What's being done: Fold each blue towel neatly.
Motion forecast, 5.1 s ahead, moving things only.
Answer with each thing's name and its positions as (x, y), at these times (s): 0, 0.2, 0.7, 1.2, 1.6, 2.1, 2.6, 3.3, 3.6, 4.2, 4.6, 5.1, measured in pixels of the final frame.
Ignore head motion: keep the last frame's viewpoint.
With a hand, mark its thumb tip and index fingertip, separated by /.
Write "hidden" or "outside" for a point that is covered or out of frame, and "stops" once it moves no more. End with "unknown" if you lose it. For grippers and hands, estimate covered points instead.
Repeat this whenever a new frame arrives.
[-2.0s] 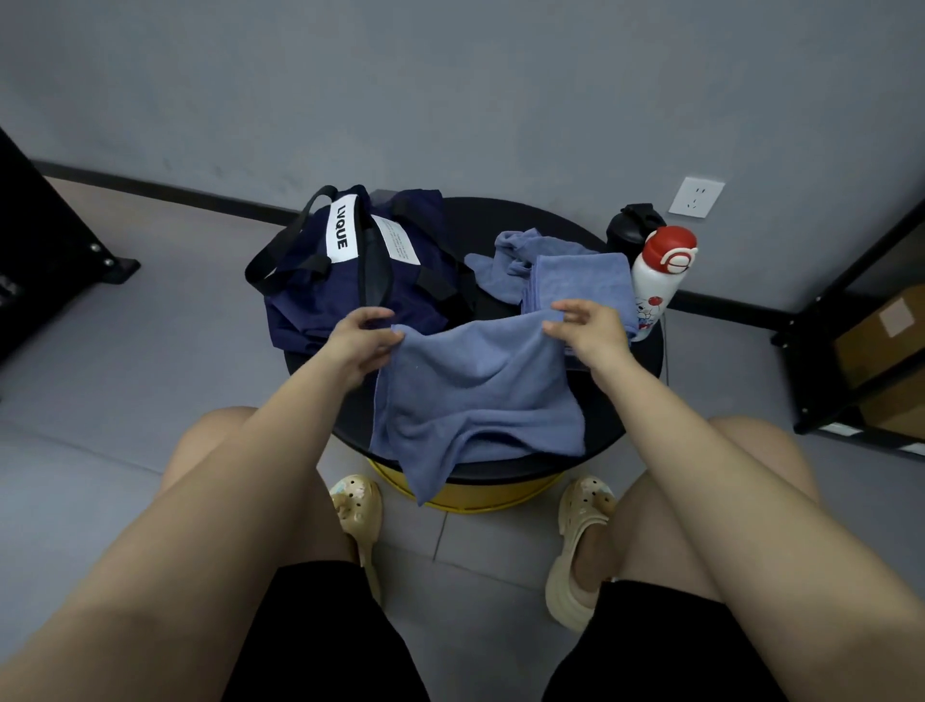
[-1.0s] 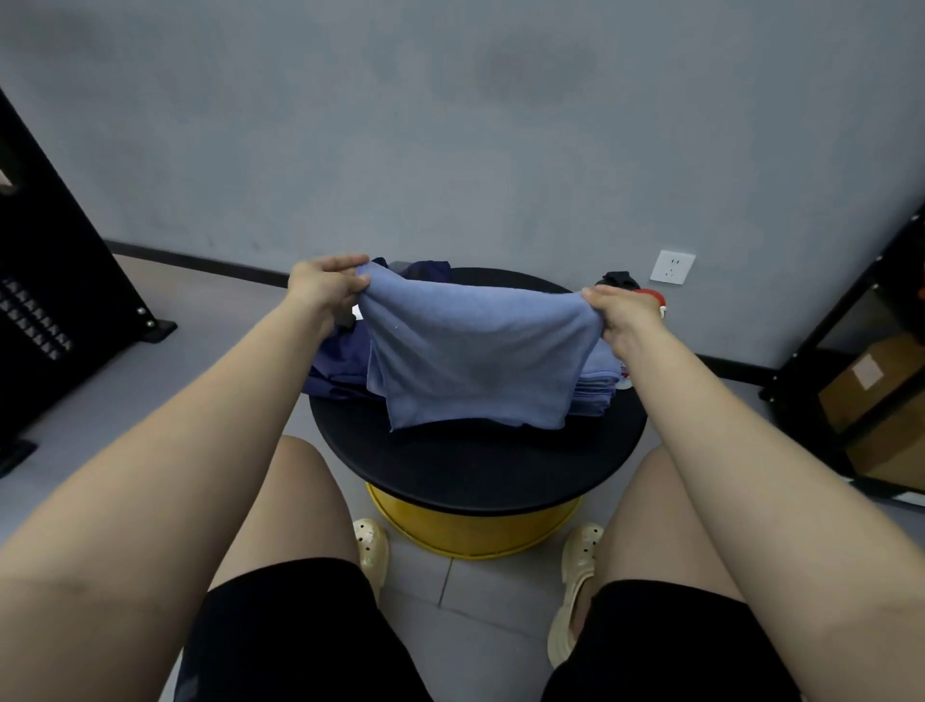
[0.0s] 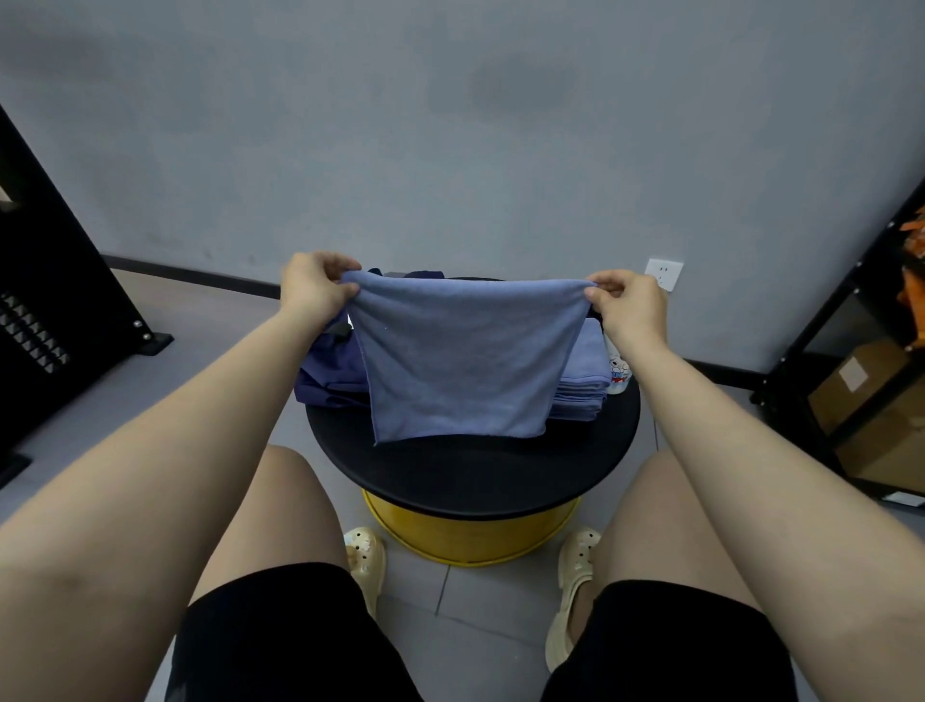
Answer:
blue towel: (465, 356) (466, 360) (478, 373) (488, 422) (474, 444) (475, 428) (473, 452) (475, 475) (474, 476) (475, 462) stops
left hand: (350, 283)/(354, 265) (345, 281)/(350, 262) (357, 280)/(358, 278) (383, 327)/(379, 324) (383, 376)/(379, 374) (388, 351)/(397, 347) (387, 405)/(395, 402) (387, 501)/(394, 502) (404, 493)/(409, 484) (449, 478)/(442, 446) (486, 478)/(478, 445) (485, 483)/(479, 451)
right hand: (594, 288)/(589, 280) (599, 289)/(593, 281) (621, 299)/(613, 292) (633, 322)/(617, 315) (586, 362)/(579, 359) (573, 345)/(567, 342) (574, 397)/(568, 393) (576, 495)/(566, 493) (556, 485)/(544, 480) (507, 479)/(506, 451) (545, 454)/(560, 437) (552, 463)/(551, 457)

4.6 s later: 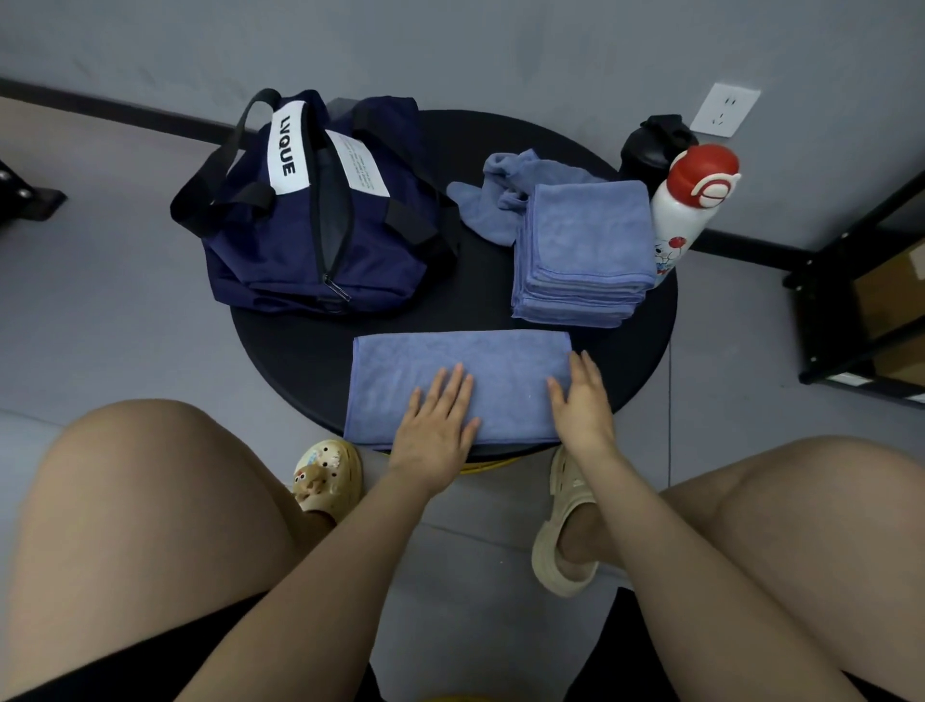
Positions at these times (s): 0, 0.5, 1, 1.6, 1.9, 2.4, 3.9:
blue towel: (462, 382) (462, 382) (441, 380) (437, 383) (433, 381) (414, 382) (423, 383)
left hand: (475, 411)/(466, 366) (475, 416)/(466, 373) (479, 381)/(477, 361) (497, 390)/(482, 377) (479, 379)/(477, 369) (372, 381)/(367, 365) (378, 380)/(379, 377)
right hand: (553, 377)/(573, 351) (560, 387)/(559, 376) (506, 356)/(514, 339) (532, 396)/(514, 370) (521, 387)/(510, 363) (442, 399)/(440, 363) (446, 403)/(451, 361)

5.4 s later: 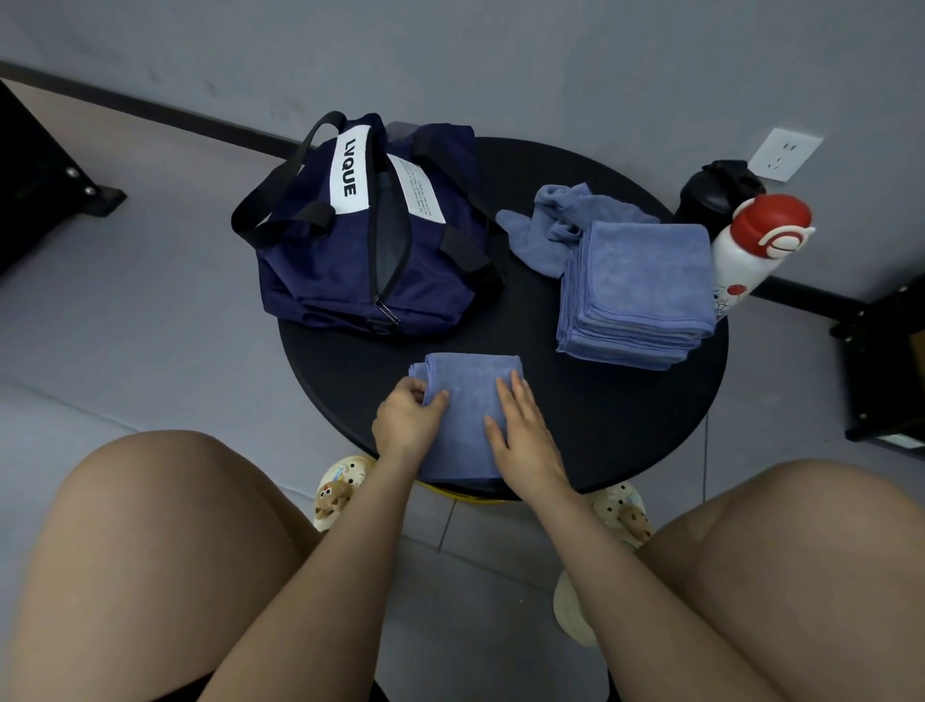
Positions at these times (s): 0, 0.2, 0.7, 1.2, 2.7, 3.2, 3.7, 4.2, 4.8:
blue towel: (467, 412) (464, 409) (452, 414) (455, 415) (622, 286) (671, 253) (657, 257) (648, 256) (656, 263)
left hand: (442, 389)/(431, 394) (429, 374)/(426, 376) (412, 392)/(404, 383) (436, 411)/(414, 374) (564, 272)/(548, 260) (622, 240)/(602, 231) (637, 246)/(632, 201) (631, 248)/(623, 213) (564, 203)/(566, 179)
right hand: (486, 414)/(502, 373) (484, 407)/(496, 367) (464, 434)/(468, 386) (476, 419)/(492, 374) (672, 277)/(675, 268) (719, 250)/(718, 241) (662, 248)/(684, 207) (652, 249)/(674, 215) (610, 189)/(603, 178)

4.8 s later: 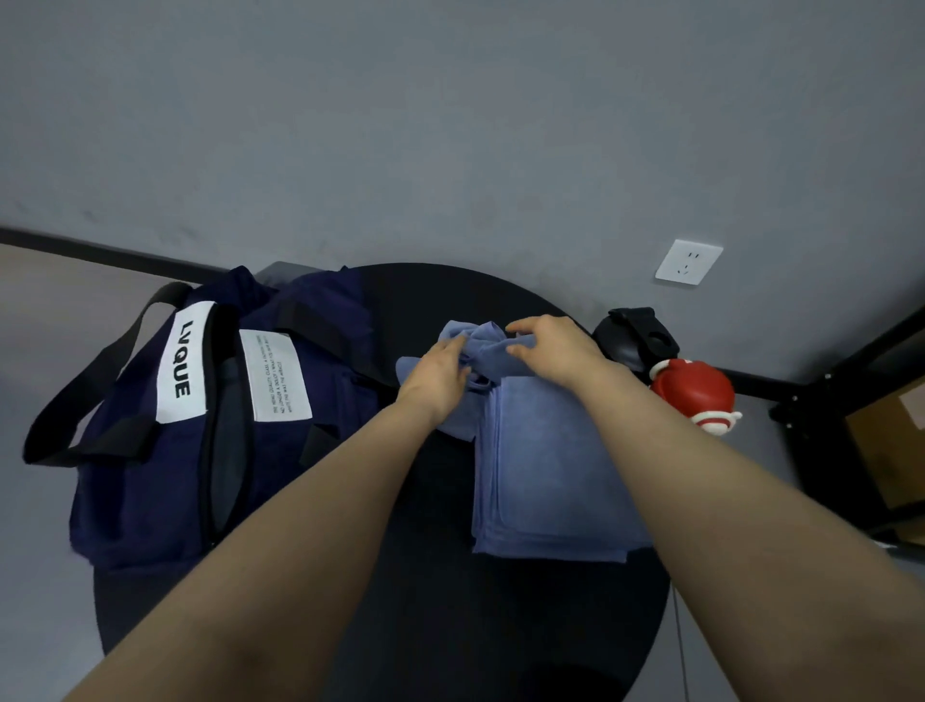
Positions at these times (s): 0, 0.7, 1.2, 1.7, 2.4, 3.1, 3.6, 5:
blue towel: (477, 362) (476, 356) (451, 275) (391, 174) hidden hidden hidden outside
left hand: (462, 364)/(464, 332) (461, 294)/(464, 296) (342, 145)/(349, 144) outside unknown
right hand: (511, 348)/(503, 330) (502, 311)/(501, 311) (488, 183)/(524, 179) outside unknown

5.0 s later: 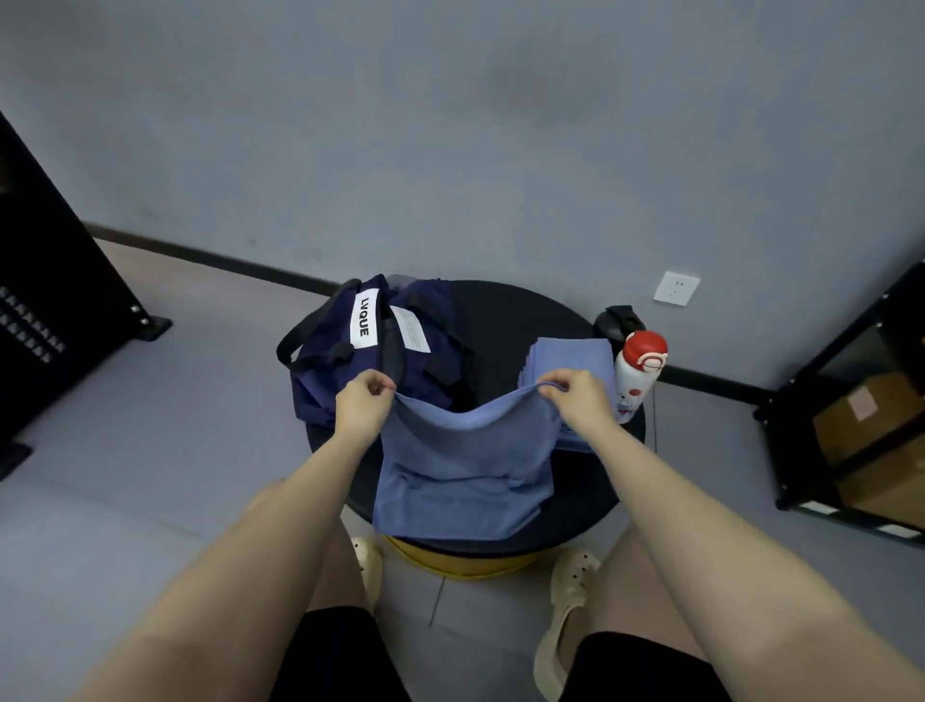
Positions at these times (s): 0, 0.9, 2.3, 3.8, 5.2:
blue towel: (467, 460) (465, 482) (464, 469) (463, 255) (464, 264)
left hand: (381, 390)/(393, 388) (395, 467)/(401, 465) (411, 409)/(415, 412) (351, 58)/(335, 50) (333, 128)/(332, 106)
right hand: (546, 387)/(536, 386) (513, 475)/(521, 481) (539, 420)/(536, 421) (622, 163)/(583, 128) (627, 169)/(616, 151)

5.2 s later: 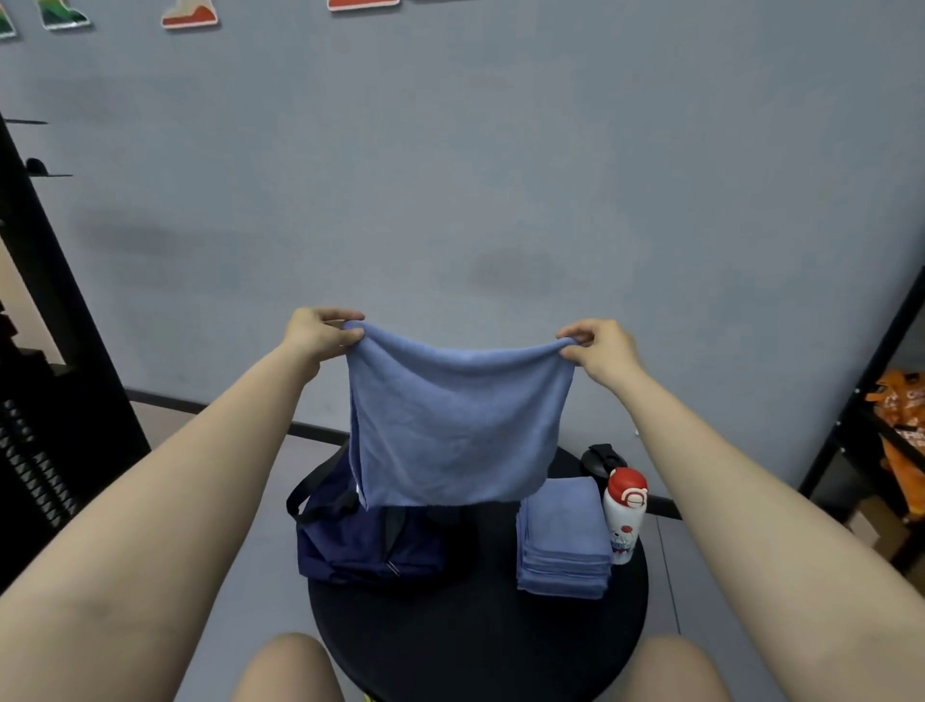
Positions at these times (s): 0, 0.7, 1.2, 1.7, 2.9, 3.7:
blue towel: (455, 424) (454, 433) (455, 443) (467, 463) (481, 600) (478, 625)
left hand: (359, 336)/(358, 320) (369, 339)/(364, 332) (348, 358)/(349, 348) (354, 382)/(358, 381) (378, 536)/(378, 537) (387, 610)/(391, 606)
right hand: (570, 351)/(561, 338) (569, 365)/(571, 361) (576, 374)/(574, 369) (593, 390)/(587, 387) (589, 536)/(589, 532) (570, 615)/(567, 614)

